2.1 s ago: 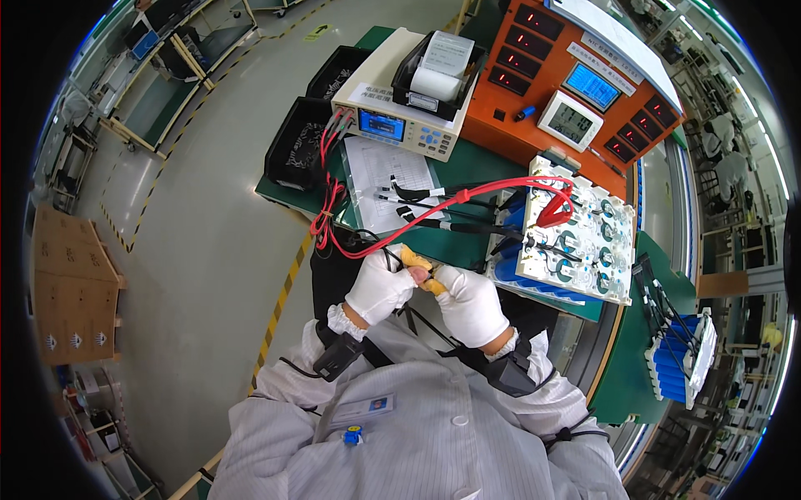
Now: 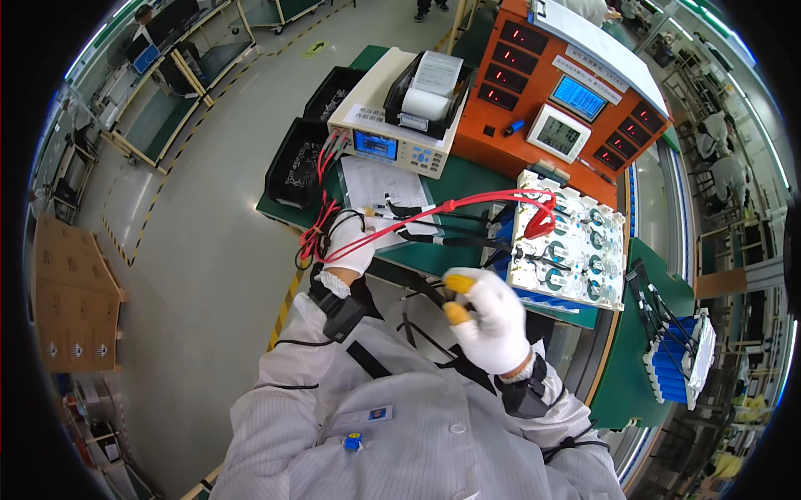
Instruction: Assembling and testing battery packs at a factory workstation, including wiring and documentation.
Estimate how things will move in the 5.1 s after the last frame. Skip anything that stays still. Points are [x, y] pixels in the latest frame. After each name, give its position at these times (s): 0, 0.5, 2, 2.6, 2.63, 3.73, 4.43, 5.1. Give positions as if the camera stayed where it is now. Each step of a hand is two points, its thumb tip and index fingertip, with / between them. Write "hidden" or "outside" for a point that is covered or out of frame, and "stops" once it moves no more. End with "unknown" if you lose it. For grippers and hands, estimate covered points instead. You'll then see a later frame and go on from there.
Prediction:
black test lead with probe: [355, 221] [361, 220] [381, 270] [387, 261] [381, 255] [359, 237] [360, 241] [346, 236]
black battery wire harness with white connector: [419, 226] [427, 227] [427, 280] [428, 276] [429, 275] [414, 293] stops
left hand: [372, 226]/[367, 216] [370, 226]/[368, 217] [411, 286]/[403, 277] [415, 269]/[416, 270] [410, 260]/[412, 263] [377, 213]/[392, 236] [373, 220]/[396, 241] [356, 213]/[377, 235]
right hand: [448, 312]/[454, 290] [551, 222]/[583, 182] [449, 297]/[445, 276] [434, 287]/[434, 283] [435, 287]/[435, 282] [427, 304]/[429, 300] stops

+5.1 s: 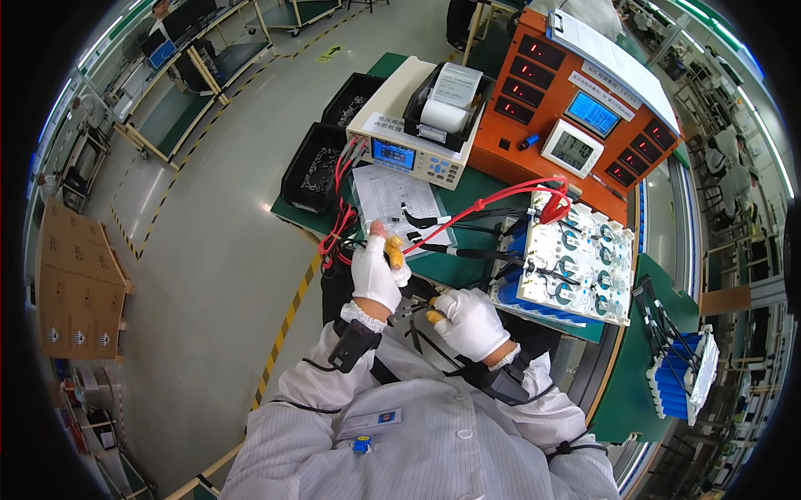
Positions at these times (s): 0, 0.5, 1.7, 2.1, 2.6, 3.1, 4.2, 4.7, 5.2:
black test lead with probe: [360, 244] [359, 243] [359, 245] [360, 245] [359, 246] [359, 244] [392, 271] [404, 277] [400, 275]
black battery wire harness with white connector: [427, 304] [427, 303] [427, 303] [427, 304] [426, 304] [428, 303] [442, 290] stops
left hand: [371, 221]/[392, 244] [372, 219]/[390, 242] [369, 223]/[392, 244] [369, 222]/[390, 246] [372, 221]/[391, 244] [372, 221]/[391, 244] [425, 280]/[425, 276] [438, 290]/[438, 289] [424, 279]/[441, 283]
right hand: [435, 317]/[441, 309] [435, 319]/[441, 310] [434, 320]/[440, 311] [433, 320]/[440, 311] [432, 319]/[439, 312] [436, 317]/[439, 310] [453, 304]/[451, 296] [451, 302]/[450, 299] [455, 302]/[459, 295]

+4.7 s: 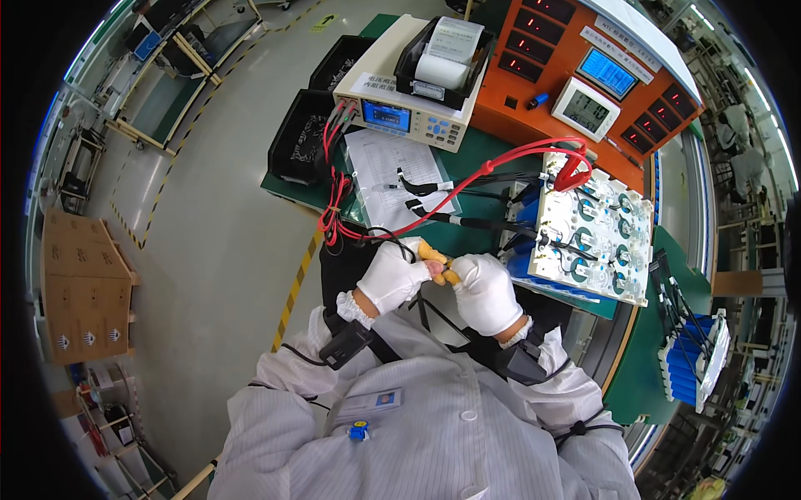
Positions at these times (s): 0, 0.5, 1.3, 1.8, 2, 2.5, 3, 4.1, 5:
red test lead with alligator clip: [572, 172] [572, 172] [572, 172] [572, 172] [572, 172] [569, 166] [578, 146] [572, 140] [572, 140]
black test lead with probe: [404, 250] [399, 249] [399, 244] [362, 189] [360, 204] [365, 231] [367, 235] [396, 239] [366, 196]
black battery wire harness with white connector: [448, 265] [449, 267] [452, 265] [425, 278] [425, 278] hidden hidden hidden hidden
black battery wire harness with white connector: [432, 187] [432, 187] [432, 187] [427, 189] [432, 200] [436, 230] [432, 231] [445, 248] [424, 259]
left hand: [441, 264]/[441, 262] [425, 252]/[444, 256] [417, 242]/[444, 255] [383, 189]/[381, 173] [384, 207]/[379, 198] [404, 241]/[402, 233] [403, 243]/[400, 233] [435, 250]/[436, 249] [398, 178]/[400, 178]
right hand: [457, 277]/[454, 273] [460, 277]/[464, 270] [461, 274]/[467, 268] [447, 265]/[462, 227] [448, 273]/[459, 230] [558, 177]/[563, 143] [563, 149]/[573, 134] [450, 261]/[448, 248] [444, 276]/[443, 270]

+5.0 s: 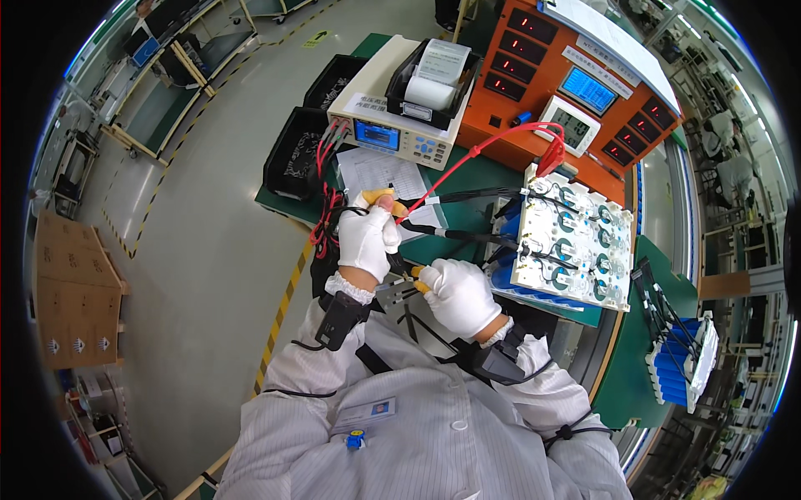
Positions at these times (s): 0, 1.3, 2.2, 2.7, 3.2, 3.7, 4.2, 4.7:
left hand: [387, 194]/[389, 194] [390, 197]/[404, 213] [383, 200]/[398, 218] [384, 200]/[400, 219] [384, 200]/[398, 220] [377, 198]/[388, 220] [369, 196]/[379, 214] [369, 198]/[373, 219]

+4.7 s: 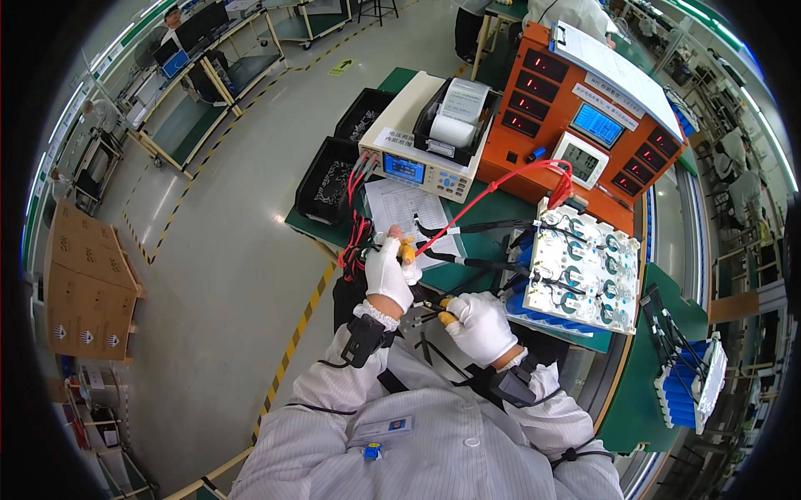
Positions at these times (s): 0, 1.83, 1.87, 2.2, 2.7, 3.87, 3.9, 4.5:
black test lead with probe: [372, 246] [372, 252] [372, 252] [371, 251] [368, 251] [382, 269] [389, 273] [401, 282]
left hand: [395, 226]/[398, 246] [393, 229]/[403, 246] [392, 229]/[403, 246] [391, 229]/[401, 244] [391, 231]/[396, 246] [406, 265]/[410, 265] [412, 271]/[415, 270] [429, 287]/[431, 286]
right hand: [448, 321]/[450, 310] [448, 323]/[451, 314] [448, 323]/[451, 314] [446, 322]/[449, 312] [444, 321]/[448, 315] [455, 310]/[459, 306] [456, 309]/[460, 305] [461, 311]/[460, 302]

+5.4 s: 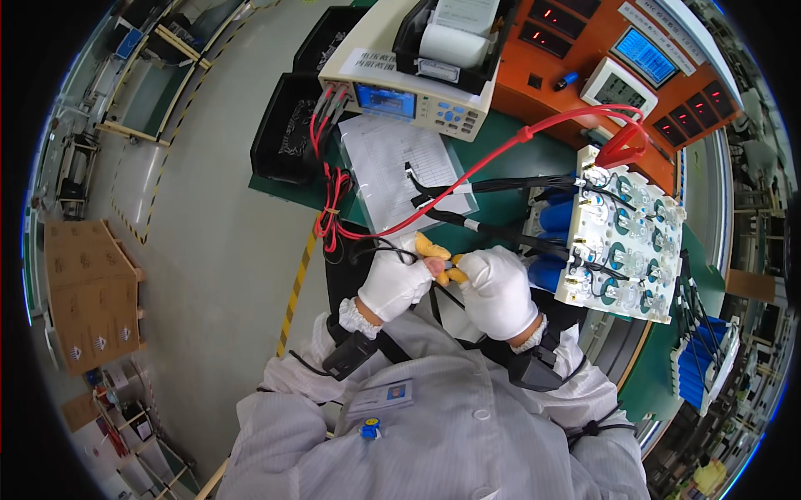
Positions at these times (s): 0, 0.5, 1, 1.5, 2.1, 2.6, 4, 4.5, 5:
black test lead with probe: [403, 255] [401, 266] [404, 270] [404, 273] [394, 266] [405, 267] [393, 270] [398, 277] [364, 289]
black battery wire harness with white connector: [449, 265] [460, 278] [466, 279] [462, 276] [453, 273] [462, 275] [457, 279] [463, 283] [435, 287]
left hand: [441, 260]/[441, 256] [427, 266]/[446, 268] [430, 267]/[446, 271] [441, 283]/[440, 278] [431, 274]/[433, 275] [437, 274]/[439, 274] [429, 279]/[433, 277] [437, 292]/[439, 280] [397, 302]/[398, 297]
right hand: [463, 279]/[460, 270] [473, 283]/[481, 280] [477, 286]/[487, 281] [471, 279]/[483, 278] [467, 276]/[471, 270] [474, 277]/[481, 276] [471, 281]/[481, 280] [471, 290]/[485, 283] [605, 173]/[622, 129]

